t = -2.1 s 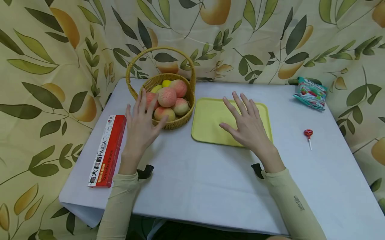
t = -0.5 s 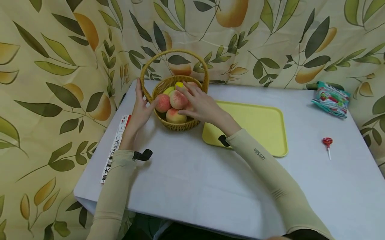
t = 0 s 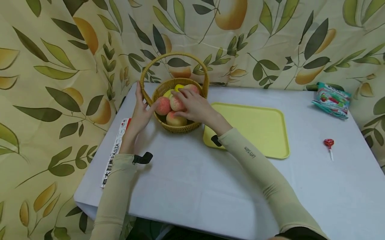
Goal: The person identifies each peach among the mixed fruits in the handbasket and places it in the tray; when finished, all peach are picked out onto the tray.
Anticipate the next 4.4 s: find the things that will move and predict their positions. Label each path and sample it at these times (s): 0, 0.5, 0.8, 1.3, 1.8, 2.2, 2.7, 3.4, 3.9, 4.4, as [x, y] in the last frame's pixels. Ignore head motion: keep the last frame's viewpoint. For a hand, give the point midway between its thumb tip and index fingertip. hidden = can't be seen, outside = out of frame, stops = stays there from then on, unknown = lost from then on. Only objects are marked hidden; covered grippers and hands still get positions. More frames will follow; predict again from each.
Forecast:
pink and yellow peach: [177, 103] [178, 103] [178, 103] [180, 103] [186, 105] [195, 107] [204, 104] [221, 109] stops
right hand: [179, 103] [181, 104] [182, 104] [184, 104] [190, 107] [199, 107] [208, 105] [225, 108] stops

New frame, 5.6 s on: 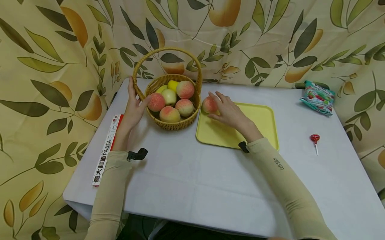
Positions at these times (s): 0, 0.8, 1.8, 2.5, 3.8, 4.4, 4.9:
pink and yellow peach: [156, 102] [156, 102] [156, 102] [155, 102] [158, 101] [165, 100] [181, 101]
right hand: [215, 104] [199, 102] [157, 100] [156, 103] [162, 103] [169, 101] [185, 102]

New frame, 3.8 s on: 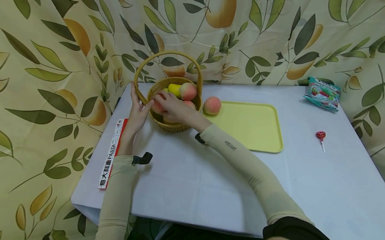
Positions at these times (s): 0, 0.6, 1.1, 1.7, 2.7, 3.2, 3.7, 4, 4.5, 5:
pink and yellow peach: [159, 104] [165, 102] [181, 103] [211, 103] [236, 107] [235, 109] [233, 109] stops
right hand: [163, 106] [170, 104] [185, 104] [215, 104] [241, 107] [241, 107] [237, 108] [236, 107] [232, 103] [198, 98]

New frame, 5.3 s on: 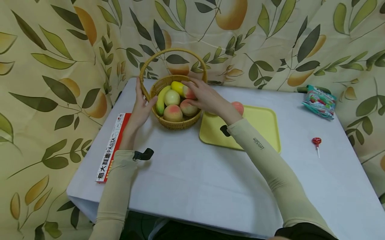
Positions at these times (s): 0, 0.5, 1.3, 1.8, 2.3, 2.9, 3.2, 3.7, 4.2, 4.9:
pink and yellow peach: [190, 91] [190, 91] [190, 91] [187, 93] [198, 98] [251, 108] [267, 111] [265, 113] stops
right hand: [191, 93] [190, 90] [191, 90] [188, 94] [202, 100] [254, 111] [270, 114] [268, 113] [264, 116] [251, 115]

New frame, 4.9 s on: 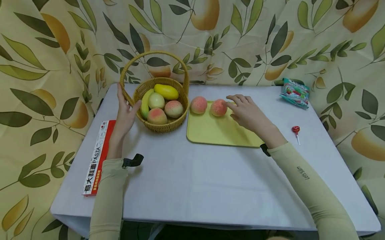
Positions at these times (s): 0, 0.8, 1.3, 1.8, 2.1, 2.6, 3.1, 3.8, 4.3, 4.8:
pink and yellow peach: [157, 117] [157, 117] [156, 115] [157, 115] [158, 114] [172, 109] [194, 113] [199, 124] [197, 127] [196, 127]
right hand: [233, 111] [170, 108] [157, 116] [161, 118] [163, 114] [177, 109] [199, 114] [205, 123] [200, 125] [198, 127]

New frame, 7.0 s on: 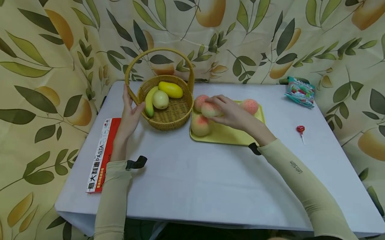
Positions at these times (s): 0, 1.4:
pink and yellow peach: [211, 109] [223, 125]
right hand: [214, 110] [228, 123]

